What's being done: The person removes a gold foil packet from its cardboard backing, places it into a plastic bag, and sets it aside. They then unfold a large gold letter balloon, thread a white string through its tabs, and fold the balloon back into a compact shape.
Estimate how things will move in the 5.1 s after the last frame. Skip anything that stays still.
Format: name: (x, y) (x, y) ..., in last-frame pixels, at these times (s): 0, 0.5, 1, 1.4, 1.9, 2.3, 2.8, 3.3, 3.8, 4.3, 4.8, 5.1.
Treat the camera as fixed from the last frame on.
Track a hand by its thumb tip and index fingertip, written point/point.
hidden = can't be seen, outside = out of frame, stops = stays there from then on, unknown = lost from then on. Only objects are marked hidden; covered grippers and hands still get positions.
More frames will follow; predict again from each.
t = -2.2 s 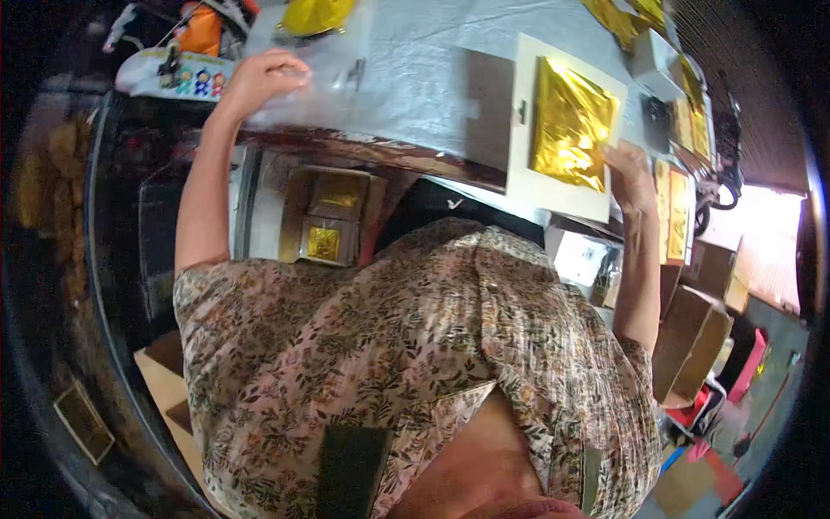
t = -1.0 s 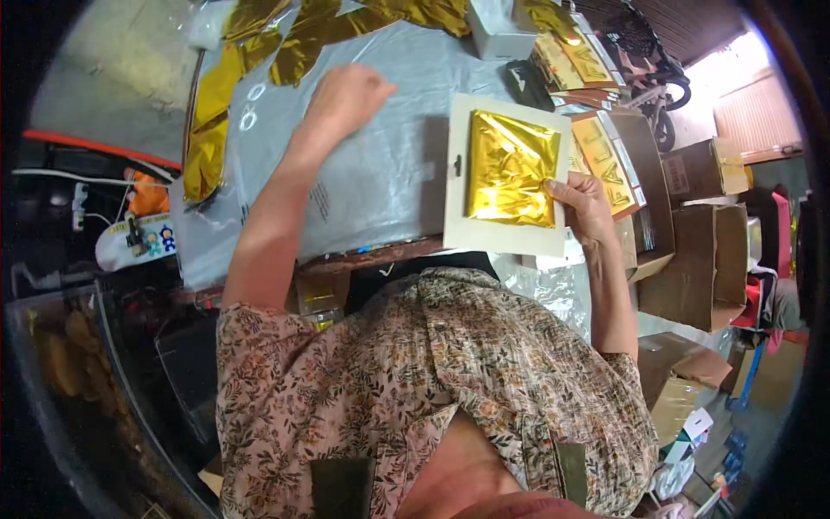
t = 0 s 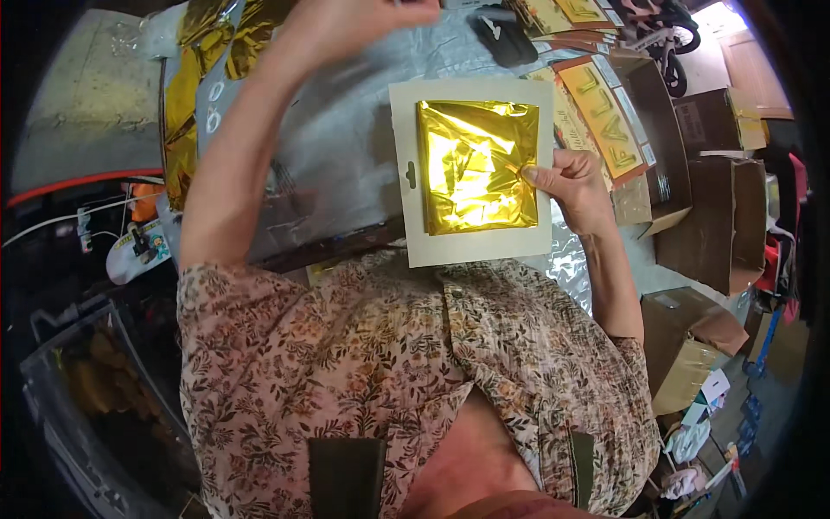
folded gold foil on cardboard backing: (475, 170) (461, 188) (517, 160) (516, 141) (449, 123) (444, 126) (419, 120) (418, 109) (406, 109) (379, 125) (371, 98) (346, 121)
clear plastic bag: (288, 182) hidden hidden hidden (301, 159) (302, 159) (305, 158) (310, 155) (312, 151) (301, 161) (278, 123) (265, 139)
left hand: (435, 14)/(427, 8) (397, 121)/(396, 109) (309, 193)/(308, 170) (338, 170)/(325, 151) (353, 148)/(332, 149) (354, 149)/(333, 150) (351, 154)/(335, 155) (350, 148)/(344, 148) (355, 146)/(351, 147) (344, 146)/(335, 156) (307, 206)/(302, 211) (245, 182)/(262, 150)
right hand: (527, 176)/(518, 169) (512, 191)/(502, 184) (561, 173)/(548, 166) (558, 158)/(547, 144) (493, 124)/(483, 124) (484, 115)/(476, 113) (454, 108)/(455, 111) (454, 89)/(459, 95) (443, 94)/(446, 97) (406, 106)/(425, 112) (417, 102)/(410, 100) (395, 122)/(387, 119)

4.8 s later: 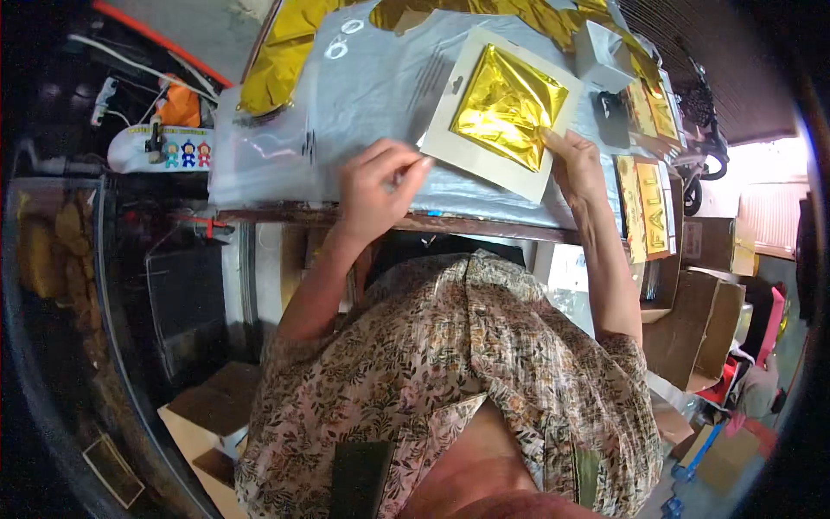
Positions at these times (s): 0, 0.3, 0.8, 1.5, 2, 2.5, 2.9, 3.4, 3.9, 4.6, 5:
folded gold foil on cardboard backing: (506, 110) (490, 117) (471, 136) (429, 128) (427, 133) (440, 139) (447, 147) (466, 151) (465, 147) (483, 146) (490, 151)
clear plastic bag: (418, 84) (389, 92) (408, 118) (400, 125) (401, 131) (416, 132) (429, 142) (454, 149) (456, 147) (481, 145) (489, 151)
left hand: (423, 168)/(417, 169) (366, 115)/(407, 95) (417, 104)/(461, 89) (407, 114)/(447, 94) (435, 122)/(478, 115) (438, 128)/(469, 113) (407, 121)/(449, 102) (370, 123)/(432, 101) (376, 125)/(441, 99) (397, 118)/(429, 115) (426, 144)/(418, 96)
right hand: (543, 133)/(534, 129) (533, 138)/(524, 133) (516, 153)/(507, 146) (501, 149)/(494, 162) (492, 161)/(489, 174) (506, 150)/(493, 153) (523, 150)/(511, 154) (542, 157)/(530, 154) (532, 187)/(516, 187) (543, 184)/(536, 182) (551, 186)/(544, 184)

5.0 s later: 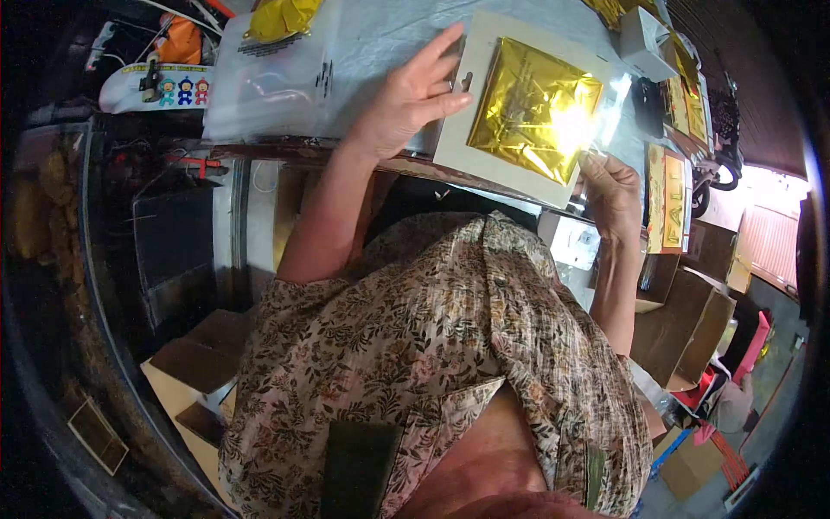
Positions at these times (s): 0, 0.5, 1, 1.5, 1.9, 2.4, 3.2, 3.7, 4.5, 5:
folded gold foil on cardboard backing: (530, 112) (524, 115) (513, 125) (519, 141) (520, 149) (510, 140) (512, 133) (521, 141) (532, 78) (527, 74)
clear plastic bag: (529, 112) (524, 116) (513, 125) (519, 140) (520, 148) (512, 140) (515, 134) (523, 142) (532, 76) (529, 73)
left hand: (467, 91)/(461, 40) (458, 118)/(453, 42) (487, 119)/(489, 91) (497, 137)/(503, 113) (511, 150)/(514, 126) (503, 126)/(505, 112) (507, 133)/(511, 115) (515, 145)/(517, 126) (496, 100)/(502, 85) (512, 97)/(511, 43)
right hand: (585, 161)/(578, 157) (588, 162)/(576, 160) (575, 165)/(568, 164) (581, 143)/(568, 151) (571, 148)/(563, 151) (558, 178)/(551, 161) (551, 171)/(546, 160) (559, 135)/(556, 132) (569, 67)/(579, 42) (523, 98)/(551, 60)

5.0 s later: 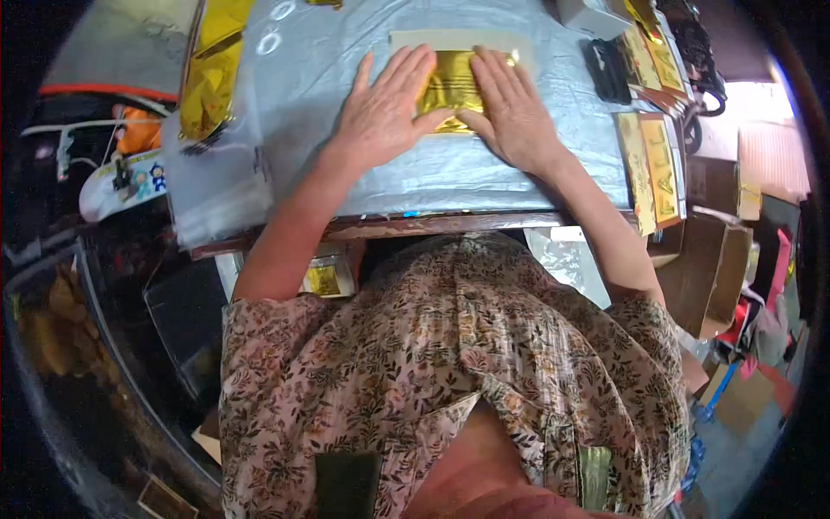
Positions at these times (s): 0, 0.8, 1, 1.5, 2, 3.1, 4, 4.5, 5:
folded gold foil on cardboard backing: (454, 86) (429, 86) stops
clear plastic bag: (456, 82) (470, 102) stops
orange and yellow FALL printed card: (652, 170) (634, 152) (636, 162) (509, 16) (496, 15) (509, 29) (646, 209) (654, 172) (649, 169)
left hand: (447, 114)/(429, 54) (589, 194)/(615, 168) (619, 208)/(655, 182) (484, 39)/(464, 15) (468, 30)/(452, 12) (480, 55)/(471, 35) (557, 234)/(586, 240) (499, 234)/(520, 228) (354, 87)/(358, 68)
right hand: (461, 110)/(478, 56) (677, 192)/(675, 190) (686, 198)/(682, 188) (623, 178)/(666, 169) (620, 157)/(660, 151) (625, 181)/(663, 183) (648, 270)/(633, 270) (675, 218)/(666, 220) (613, 154)/(611, 132)

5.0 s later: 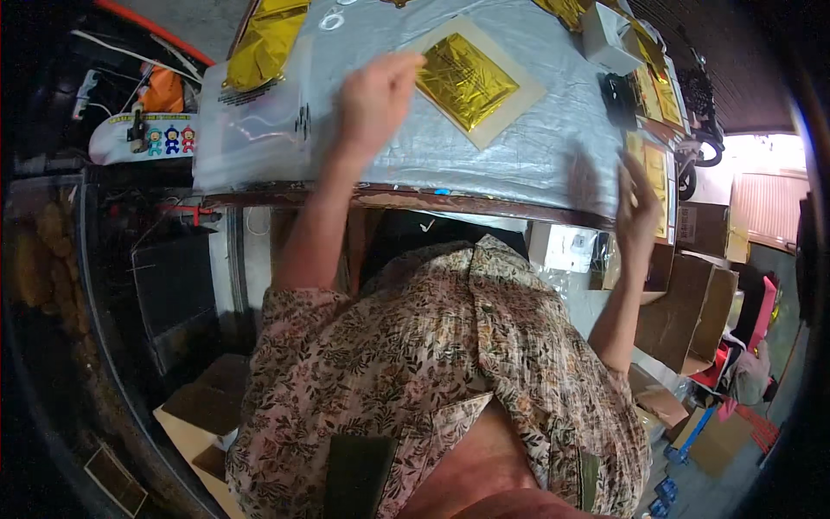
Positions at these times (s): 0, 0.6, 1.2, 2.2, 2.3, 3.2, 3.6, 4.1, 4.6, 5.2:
folded gold foil on cardboard backing: (468, 82) (468, 81) (514, 92) (495, 115) (494, 116) (506, 159) (518, 163) (514, 164) (523, 172) (541, 162)
clear plastic bag: (472, 80) (472, 78) (516, 90) (497, 110) (496, 111) (504, 153) (515, 158) (512, 158) (520, 166) (538, 154)
left hand: (412, 72)/(417, 57) (438, 41)/(429, 49) (457, 53)/(470, 64) (454, 30)/(485, 43) (452, 32)/(486, 45) (478, 193)/(478, 132) (488, 198)/(492, 135) (484, 205)/(490, 136) (487, 212)/(501, 136) (505, 214)/(524, 94)
right hand: (622, 170)/(621, 152) (515, 123)/(520, 86) (584, 100)/(569, 97) (580, 89)/(571, 85) (582, 90)/(579, 81) (543, 181)/(564, 117) (544, 180)/(569, 113) (537, 175)/(568, 113) (533, 187)/(567, 117) (548, 181)/(590, 121)

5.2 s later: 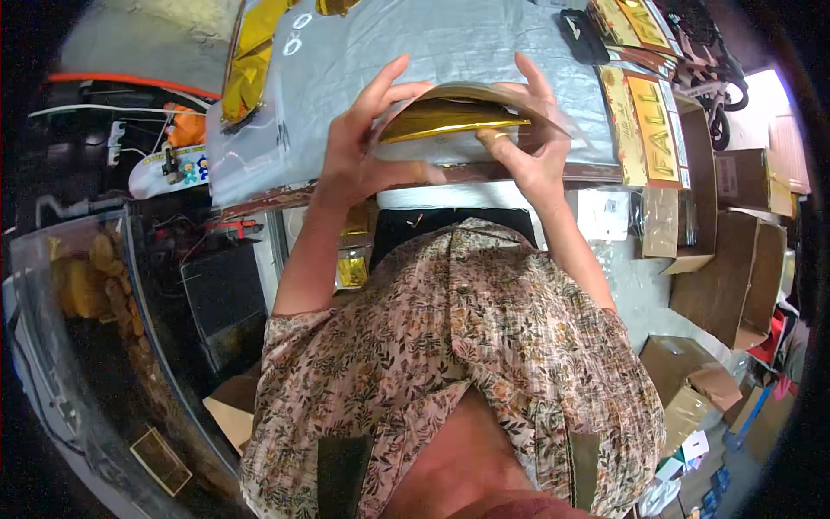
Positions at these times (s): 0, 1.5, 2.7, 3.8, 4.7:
folded gold foil on cardboard backing: (460, 117) (450, 67) (432, 54) (431, 110) (429, 105)
clear plastic bag: (464, 110) (450, 64) (431, 50) (430, 104) (429, 102)
left hand: (441, 177)/(410, 60) (386, 80)/(374, 35) (356, 80)/(321, 47) (397, 143)/(361, 100) (409, 111)/(401, 96)
right hand: (484, 135)/(518, 60) (503, 45)/(494, 51) (492, 66)/(490, 55) (486, 84)/(491, 58) (445, 132)/(428, 99)

